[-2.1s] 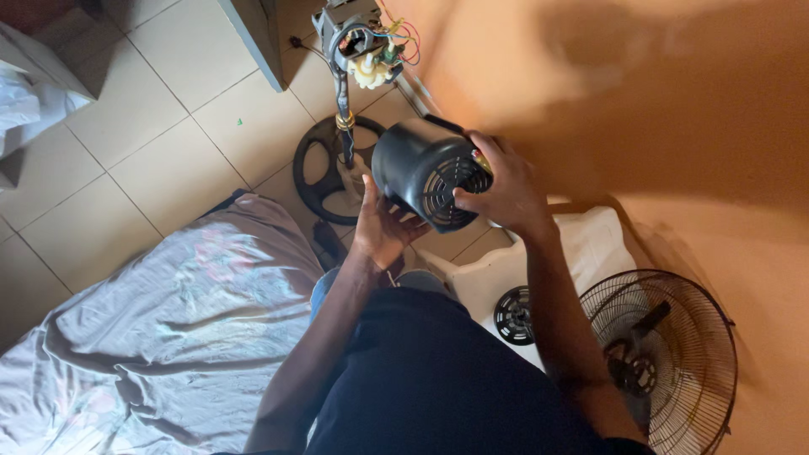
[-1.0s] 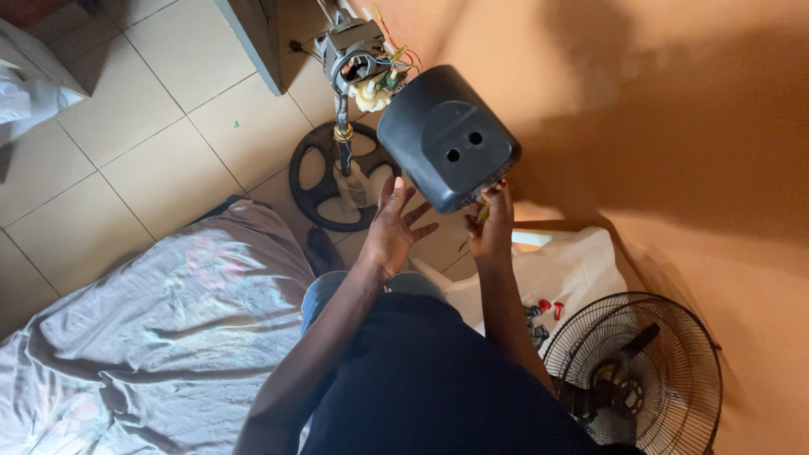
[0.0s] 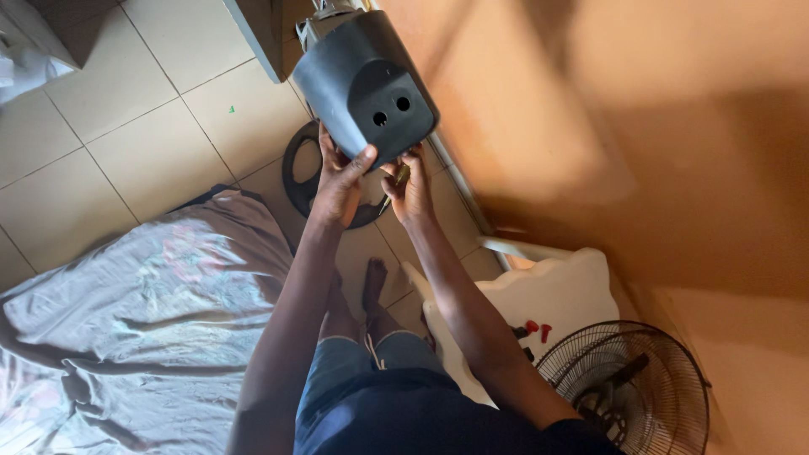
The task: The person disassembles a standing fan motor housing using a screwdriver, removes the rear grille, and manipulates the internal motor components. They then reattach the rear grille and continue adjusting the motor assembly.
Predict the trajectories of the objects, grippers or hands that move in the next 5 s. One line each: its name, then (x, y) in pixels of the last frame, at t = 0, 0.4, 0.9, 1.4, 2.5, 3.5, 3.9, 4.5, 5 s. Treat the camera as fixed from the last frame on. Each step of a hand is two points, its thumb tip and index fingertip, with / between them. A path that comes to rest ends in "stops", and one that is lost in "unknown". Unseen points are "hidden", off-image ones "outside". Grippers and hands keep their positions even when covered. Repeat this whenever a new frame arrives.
black plastic motor housing cover: (365, 88) (360, 84) (359, 78) (368, 83) (392, 96) (395, 97) (387, 98) (380, 98) (384, 108)
yellow-handled screwdriver: (396, 185) (391, 183) (392, 178) (392, 171) (405, 168) (403, 171) (401, 171) (431, 182) (441, 168)
left hand: (372, 154)/(332, 108) (363, 144)/(329, 98) (363, 138)/(324, 98) (339, 113)/(319, 88) (353, 123)/(333, 91) (347, 120)/(340, 90) (373, 122)/(328, 86) (386, 131)/(317, 86) (385, 135)/(322, 89)
right hand: (405, 155)/(403, 142) (400, 150)/(397, 143) (404, 142)/(395, 135) (400, 133)/(381, 125) (413, 126)/(386, 122) (411, 127)/(385, 122) (407, 128)/(394, 122) (442, 145)/(428, 149) (446, 184)/(450, 174)

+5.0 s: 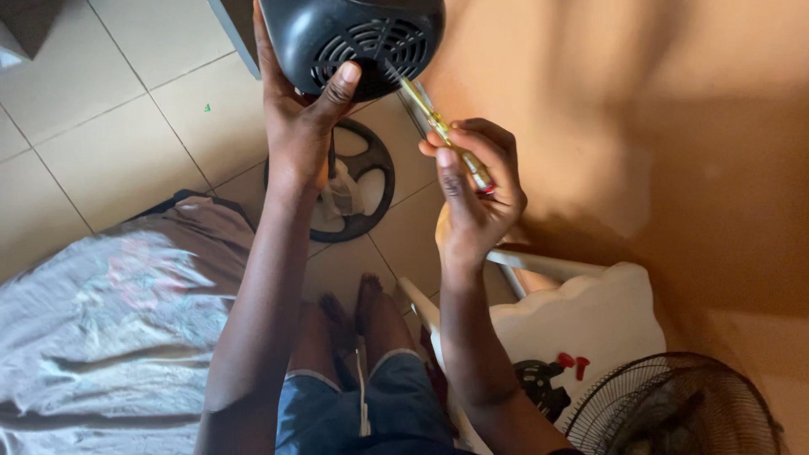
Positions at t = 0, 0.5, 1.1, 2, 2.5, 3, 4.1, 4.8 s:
black plastic motor housing cover: (354, 40) (368, 73) (364, 72) outside outside outside outside outside
yellow-handled screwdriver: (437, 124) (439, 145) (425, 125) (389, 92) (387, 94) (388, 97) (394, 87) (395, 87)
left hand: (353, 77)/(260, 8) (362, 74)/(309, 18) (360, 72)/(319, 33) (294, 1)/(289, 1) outside/(280, 7) outside/(283, 15) (290, 6)/(283, 25) (267, 11)/(356, 23)
right hand: (445, 151)/(452, 134) (434, 157)/(447, 139) (419, 133)/(429, 105) (393, 105)/(405, 109) (395, 99)/(378, 117) (373, 99)/(399, 116) (378, 101)/(401, 108) (384, 98)/(405, 104)

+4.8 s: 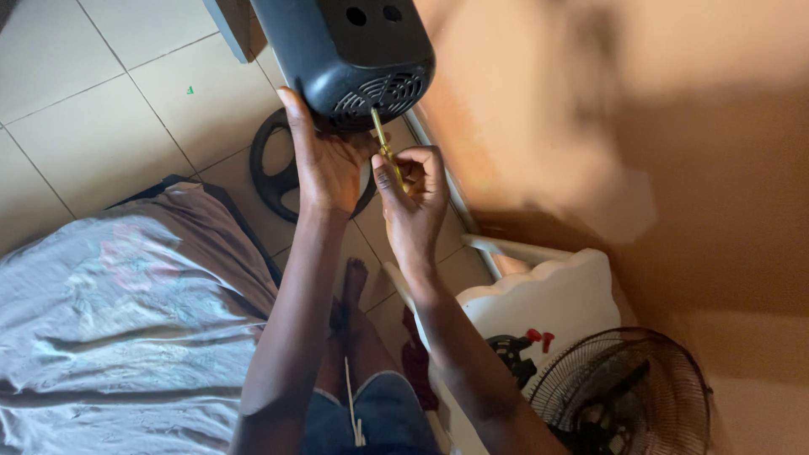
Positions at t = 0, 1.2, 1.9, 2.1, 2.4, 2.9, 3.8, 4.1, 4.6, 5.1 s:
black plastic motor housing cover: (346, 57) (362, 97) (361, 92) (360, 89) (358, 86) (357, 85) (360, 79) (357, 82) (359, 77) (356, 73)
yellow-handled screwdriver: (386, 149) (401, 161) (406, 162) (405, 160) (405, 161) (408, 167) (415, 180) (414, 185) (417, 190) (413, 192)
left hand: (279, 92)/(351, 86) (277, 116)/(347, 84) (277, 112)/(350, 82) (280, 116)/(348, 82) (280, 114)/(351, 83) (281, 123)/(348, 93) (289, 134)/(352, 106) (289, 139)/(354, 111) (296, 154)/(361, 120) (296, 153)/(358, 120)
right hand: (377, 160)/(394, 162) (401, 175)/(415, 171) (404, 173)/(419, 169) (403, 170)/(417, 167) (403, 171)/(418, 168) (408, 179)/(420, 174) (416, 191)/(427, 184) (415, 196)/(425, 191) (418, 201)/(428, 197) (413, 204)/(422, 199)

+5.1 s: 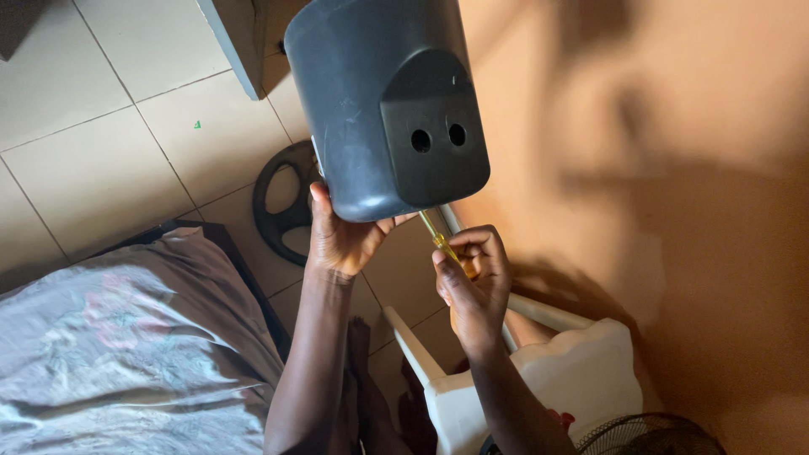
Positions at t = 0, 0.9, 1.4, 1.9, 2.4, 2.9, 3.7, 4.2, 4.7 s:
black plastic motor housing cover: (387, 107) (414, 86) (411, 92) (406, 89) (409, 86) (409, 87) (403, 80) (394, 82) (392, 102)
yellow-handled screwdriver: (440, 240) (467, 185) (448, 187) (437, 201) (445, 201) (447, 202) (449, 197) (441, 196) (443, 193)
left hand: (313, 191)/(382, 155) (349, 121)/(396, 101) (327, 117)/(375, 91) (313, 127)/(385, 108) (316, 134)/(394, 112) (322, 134)/(393, 113) (321, 125)/(388, 105) (311, 123)/(383, 99) (313, 123)/(381, 94)
right hand: (440, 255)/(450, 249) (470, 200)/(481, 197) (451, 202)/(464, 200) (435, 215)/(449, 210) (444, 216)/(458, 211) (448, 217)/(460, 215) (443, 209)/(462, 208) (434, 207)/(449, 204) (427, 208)/(451, 194)

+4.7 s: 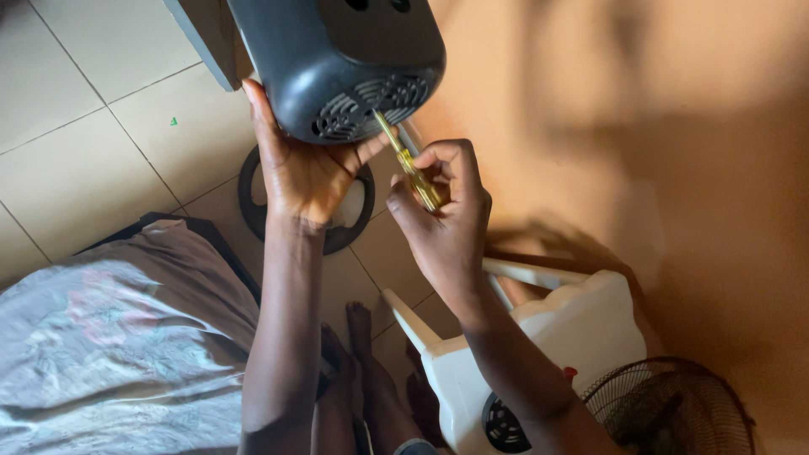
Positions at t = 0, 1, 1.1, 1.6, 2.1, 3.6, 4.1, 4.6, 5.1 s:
black plastic motor housing cover: (339, 63) (347, 98) (347, 98) (345, 96) (336, 95) (335, 42) (331, 14) (317, 12) (321, 19)
yellow-handled screwdriver: (408, 162) (432, 168) (429, 166) (415, 162) (405, 162) (408, 160) (411, 166) (399, 147) (401, 163)
left hand: (243, 93)/(328, 58) (245, 95)/(325, 41) (247, 97)/(324, 41) (244, 96)/(327, 48) (230, 98)/(320, 42) (255, 88)/(330, 52) (256, 88)/(339, 56) (248, 89)/(327, 53) (257, 110)/(336, 73)
right hand: (393, 182)/(417, 162) (442, 197)/(448, 183) (440, 194)/(446, 179) (420, 185)/(426, 173) (425, 203)/(445, 197) (451, 196)/(434, 193) (410, 201)/(424, 190) (418, 179)/(402, 197) (428, 171)/(411, 206)

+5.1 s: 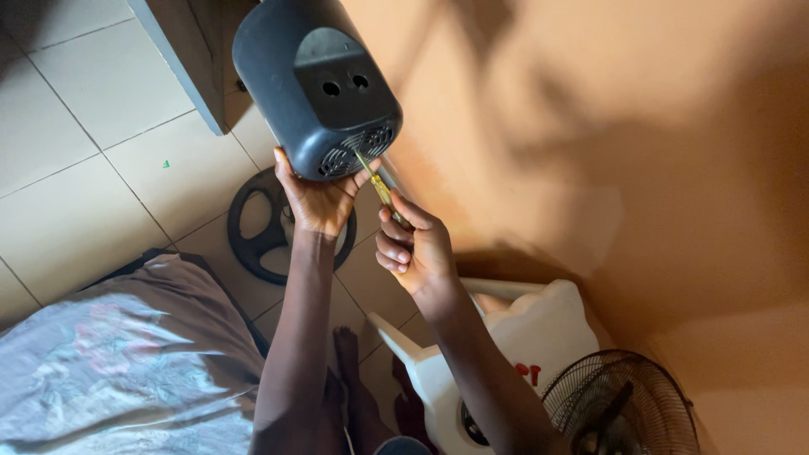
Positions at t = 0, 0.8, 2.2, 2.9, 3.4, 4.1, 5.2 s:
black plastic motor housing cover: (317, 88) (322, 127) (326, 177) (344, 127) (320, 129) (270, 91) (254, 128)
yellow-handled screwdriver: (380, 188) (405, 264) (391, 305) (423, 159) (399, 113) (457, 327) hidden
fan stand with motor and round base: (281, 225) (281, 225) (247, 195) (290, 219) (313, 224) (311, 215) (318, 230)
left hand: (272, 154)/(327, 124) (281, 203)/(333, 159) (308, 179)/(309, 167) (336, 208)/(331, 188) (340, 201)/(335, 184) (314, 180)/(303, 172) (445, 427)/(446, 387)
right hand: (401, 193)/(390, 220) (427, 270)/(418, 291) (400, 309)/(390, 309) (428, 158)/(413, 150) (398, 118)/(386, 117) (435, 339)/(433, 334) (499, 390)/(522, 385)

